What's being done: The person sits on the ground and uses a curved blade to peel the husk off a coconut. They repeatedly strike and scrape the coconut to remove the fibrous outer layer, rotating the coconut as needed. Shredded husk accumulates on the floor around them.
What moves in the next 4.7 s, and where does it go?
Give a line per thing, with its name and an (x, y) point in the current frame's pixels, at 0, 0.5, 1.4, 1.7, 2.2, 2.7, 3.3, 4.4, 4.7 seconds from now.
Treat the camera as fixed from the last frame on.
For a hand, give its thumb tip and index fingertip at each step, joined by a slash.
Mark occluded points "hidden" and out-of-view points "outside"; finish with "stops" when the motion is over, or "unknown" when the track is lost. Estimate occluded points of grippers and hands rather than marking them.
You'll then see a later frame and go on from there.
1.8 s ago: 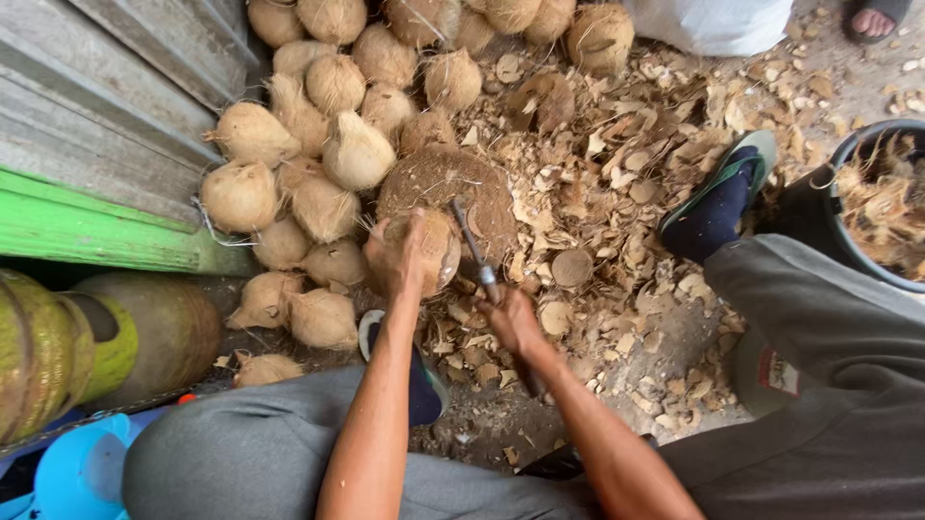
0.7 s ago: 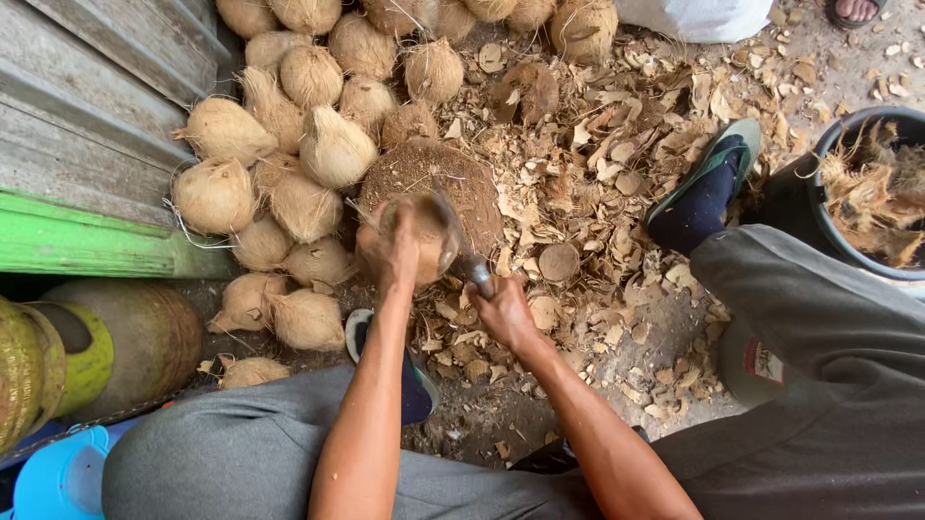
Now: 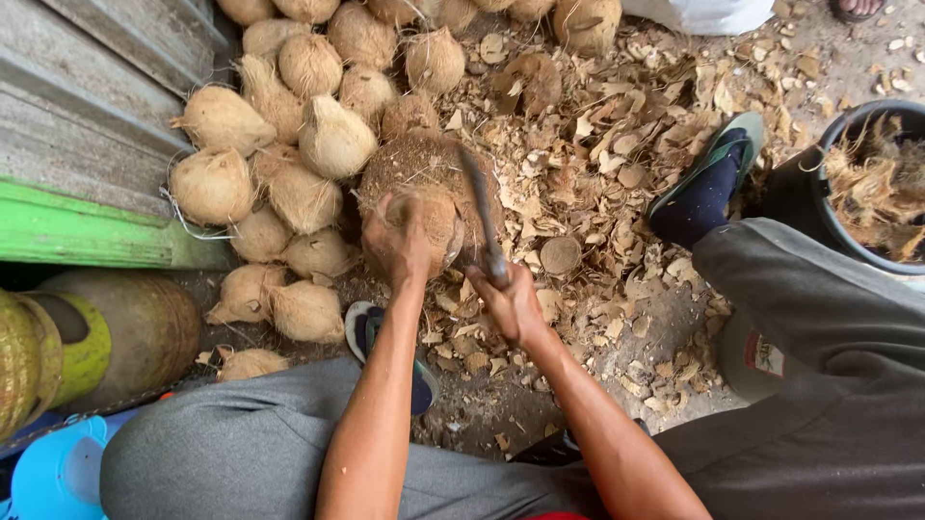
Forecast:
cleaver with wooden handle: (494, 260) (479, 269) (532, 249) (545, 240) (485, 263) (502, 242) (529, 240) (497, 252) (485, 256)
left hand: (410, 201)/(389, 198) (404, 206)/(377, 211) (405, 183)/(404, 195) (410, 183)/(408, 201) (410, 182)/(394, 192) (410, 215)/(376, 192) (399, 196)/(376, 198) stops
right hand: (471, 275)/(481, 289) (470, 300)/(477, 308) (490, 267)/(499, 290) (497, 266)/(507, 289) (469, 283)/(480, 291) (487, 268)/(499, 279) (489, 268)/(499, 292) (472, 268)/(490, 290) (468, 276)/(471, 287)

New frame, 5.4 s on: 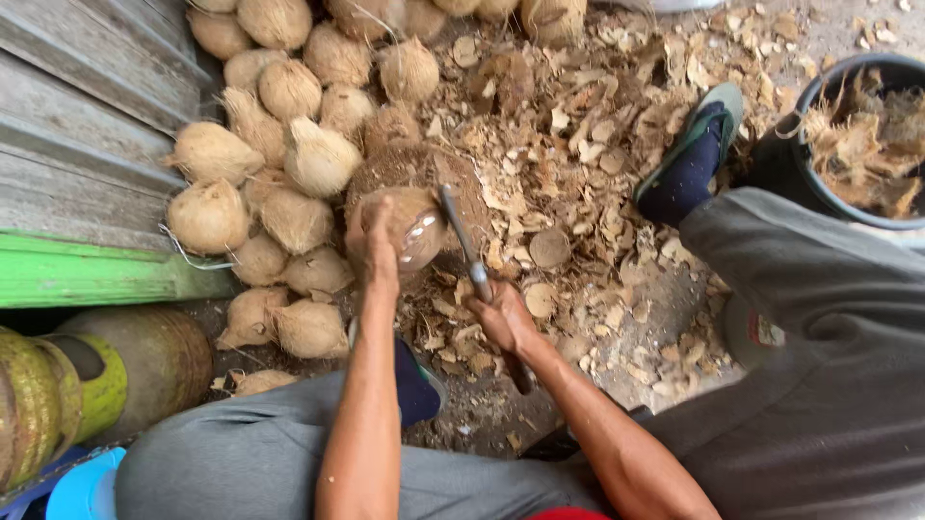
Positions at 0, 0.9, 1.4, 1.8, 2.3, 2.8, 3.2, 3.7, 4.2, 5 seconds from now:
round brown coconut: (400, 230) (406, 235) (409, 216) (405, 228) (405, 230) (396, 232) (392, 240) (390, 249) stops
cleaver with wooden handle: (477, 273) (471, 271) (475, 248) (473, 262) (476, 265) (472, 262) (475, 253) (460, 273) (470, 271) (469, 273)
left hand: (386, 203)/(359, 203) (396, 195)/(387, 199) (396, 193)/(374, 196) (393, 193)/(374, 197) (391, 193)/(382, 202) (393, 200)/(369, 205) (370, 210)/(355, 220) (364, 214)/(347, 219) (374, 223)/(352, 227) (380, 228)/(357, 221)
right hand: (462, 299)/(478, 314) (457, 289)/(475, 305) (463, 280)/(477, 280) (467, 284)/(475, 294) (463, 284)/(468, 299) (458, 291)/(463, 303) (467, 285)/(477, 292) (446, 290)/(458, 305) (450, 289)/(468, 304) (460, 301)/(477, 311)

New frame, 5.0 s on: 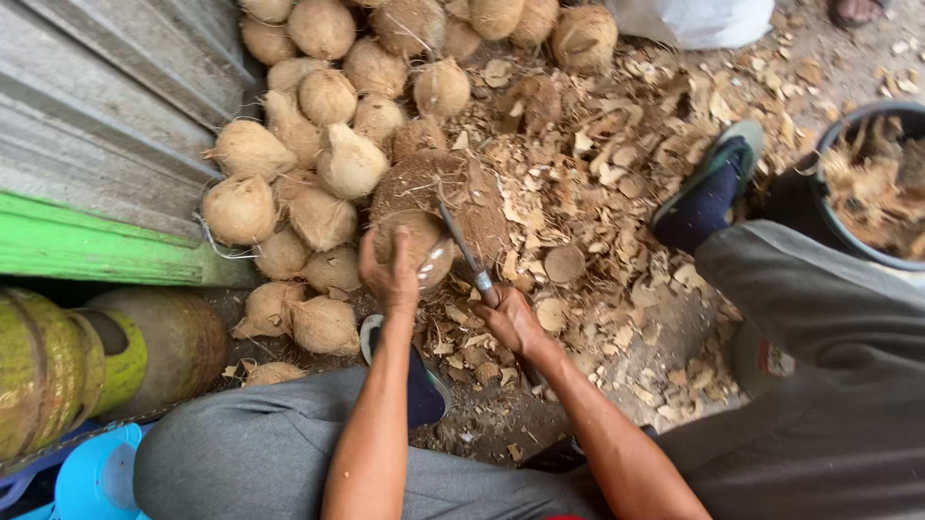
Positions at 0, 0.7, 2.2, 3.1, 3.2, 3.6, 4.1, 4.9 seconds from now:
cleaver with wooden handle: (483, 282) (496, 282) (484, 277) (495, 262) (506, 270) (507, 281) (474, 284) (482, 282)
left hand: (401, 233)/(378, 226) (387, 213)/(367, 229) (388, 226)/(373, 229) (401, 222)/(379, 224) (398, 215)/(384, 221) (392, 218)/(385, 222) (395, 206)/(391, 211) (395, 218)/(382, 219)
right hand: (473, 308)/(490, 320) (467, 297)/(486, 316) (457, 299)/(472, 314) (480, 289)/(488, 300) (478, 294)/(489, 310) (473, 296)/(487, 315) (461, 301)/(477, 316) (463, 307)/(474, 314)

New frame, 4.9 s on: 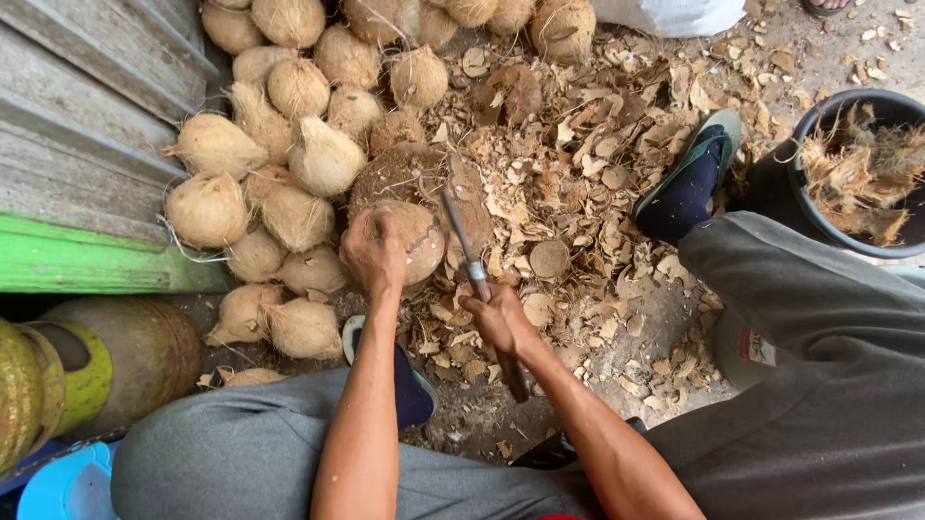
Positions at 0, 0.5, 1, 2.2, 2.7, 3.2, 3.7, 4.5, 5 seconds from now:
cleaver with wooden handle: (476, 272) (477, 259) (480, 274) (476, 272) (474, 264) (480, 267) (488, 272) (494, 257) (470, 275)
left hand: (384, 205)/(370, 206) (369, 214)/(366, 222) (374, 207)/(367, 219) (379, 213)/(363, 224) (390, 220)/(366, 222) (374, 203)/(366, 218) (382, 209)/(369, 216) (373, 213)/(360, 232) (363, 222)/(372, 233)
right hand: (456, 297)/(466, 305) (464, 283)/(479, 293) (464, 295)/(471, 304) (455, 285)/(471, 305) (465, 294)/(469, 298) (466, 294)/(478, 303) (464, 287)/(477, 305) (472, 281)/(484, 297) (454, 299)/(470, 309)

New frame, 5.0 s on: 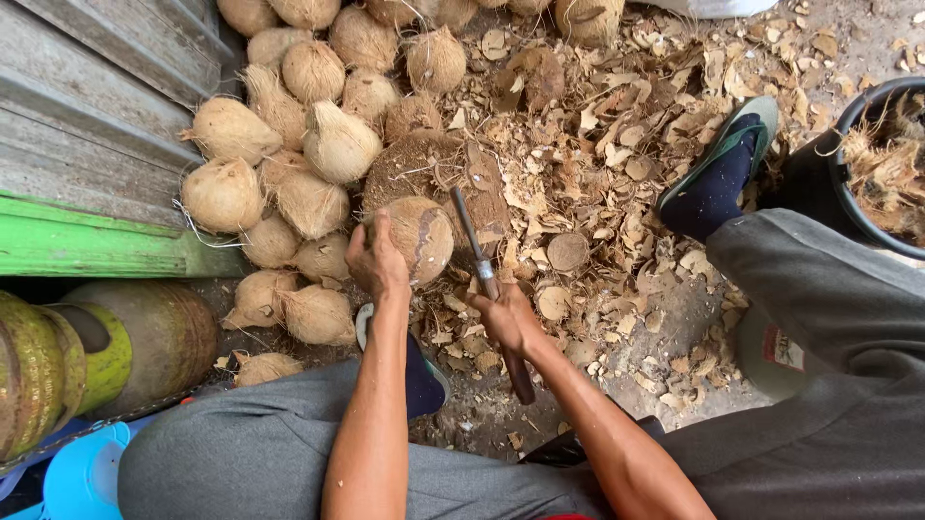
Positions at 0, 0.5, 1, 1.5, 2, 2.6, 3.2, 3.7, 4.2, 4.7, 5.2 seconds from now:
cleaver with wooden handle: (484, 270) (485, 267) (486, 270) (473, 275) (471, 265) (473, 264) (469, 256) (490, 251) (477, 262) (480, 263) (484, 259)
left hand: (377, 212)/(386, 223) (373, 217)/(370, 222) (381, 214)/(379, 220) (377, 208)/(365, 213) (374, 215)/(380, 223) (384, 210)/(381, 223) (389, 208)/(360, 220) (391, 206)/(375, 215) (393, 205)/(367, 210) (387, 210)/(377, 213) (376, 203)/(366, 216)
right hand: (467, 294)/(483, 305) (470, 299)/(478, 305) (463, 285)/(470, 291) (458, 284)/(462, 303) (463, 295)/(468, 304) (468, 290)/(463, 297) (463, 286)/(460, 293) (467, 273)/(480, 296) (462, 283)/(480, 300) (467, 286)/(487, 288) (479, 281)/(479, 294)

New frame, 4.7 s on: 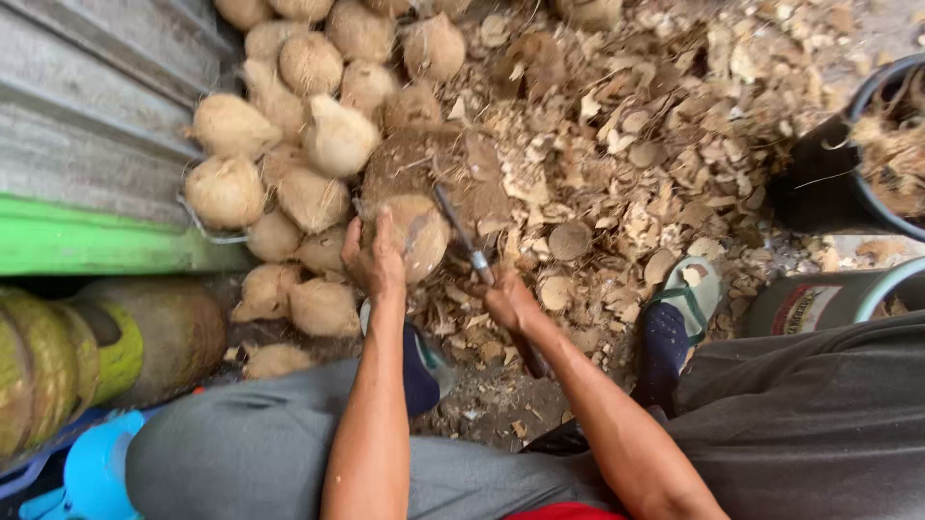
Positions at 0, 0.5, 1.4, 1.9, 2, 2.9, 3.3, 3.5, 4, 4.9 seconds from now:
cleaver with wooden handle: (477, 260) (481, 256) (481, 247) (480, 253) (477, 259) (504, 243) (489, 260) (478, 250) (480, 262) (511, 251)
left hand: (381, 213)/(372, 216) (370, 206)/(363, 219) (368, 221)/(377, 239) (374, 213)/(352, 223) (370, 213)/(367, 219) (379, 207)/(360, 214) (382, 200)/(357, 210) (381, 202)/(360, 212) (399, 200)/(354, 204) (390, 197)/(373, 198)
right hand: (465, 284)/(485, 285) (477, 278)/(477, 291) (466, 278)/(478, 291) (472, 282)/(486, 288) (470, 280)/(488, 286) (472, 264)/(479, 282) (467, 266)/(473, 284) (466, 267)/(477, 289) (472, 284)/(480, 296) (478, 268)/(488, 292)

